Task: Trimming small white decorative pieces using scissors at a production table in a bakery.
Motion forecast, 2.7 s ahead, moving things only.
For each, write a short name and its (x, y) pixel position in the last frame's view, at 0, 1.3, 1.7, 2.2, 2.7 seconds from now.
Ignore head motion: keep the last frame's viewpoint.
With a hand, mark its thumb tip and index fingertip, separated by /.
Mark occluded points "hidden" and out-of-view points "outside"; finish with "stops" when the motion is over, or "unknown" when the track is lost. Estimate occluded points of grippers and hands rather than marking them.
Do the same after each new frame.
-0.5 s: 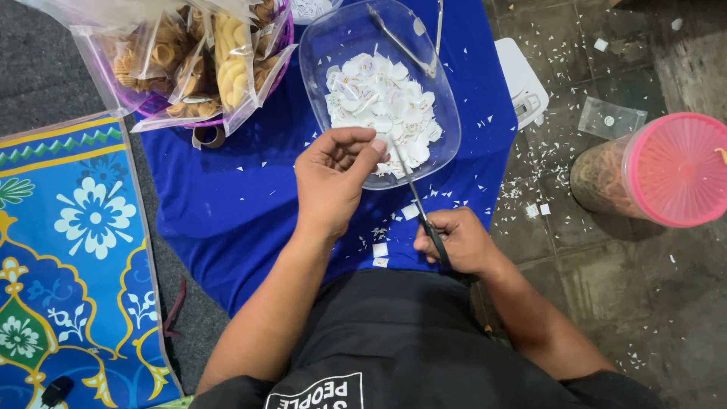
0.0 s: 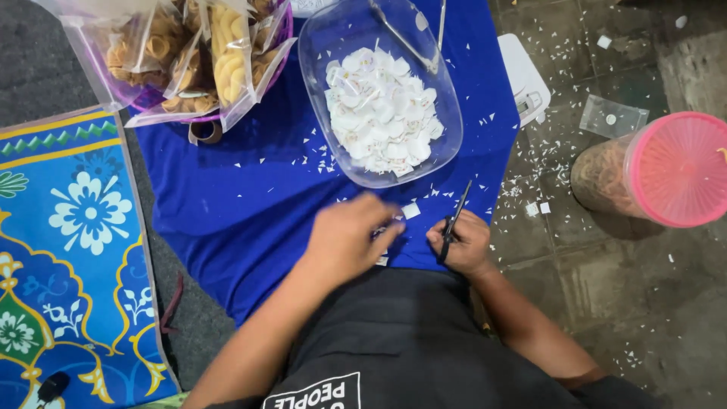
black-handled scissors: (453, 223) (425, 228) (412, 226) (416, 218) (416, 219)
small white square piece: hidden (381, 170) (385, 165) (393, 156) (392, 156)
left hand: (400, 228)/(398, 215) (382, 177)/(381, 156) (379, 172)/(374, 155) (383, 164)/(371, 160) (384, 165)/(369, 162)
right hand: (424, 232)/(432, 232) (400, 242)/(409, 237) (402, 269)/(400, 256) (404, 263)/(398, 257) (405, 263)/(404, 260)

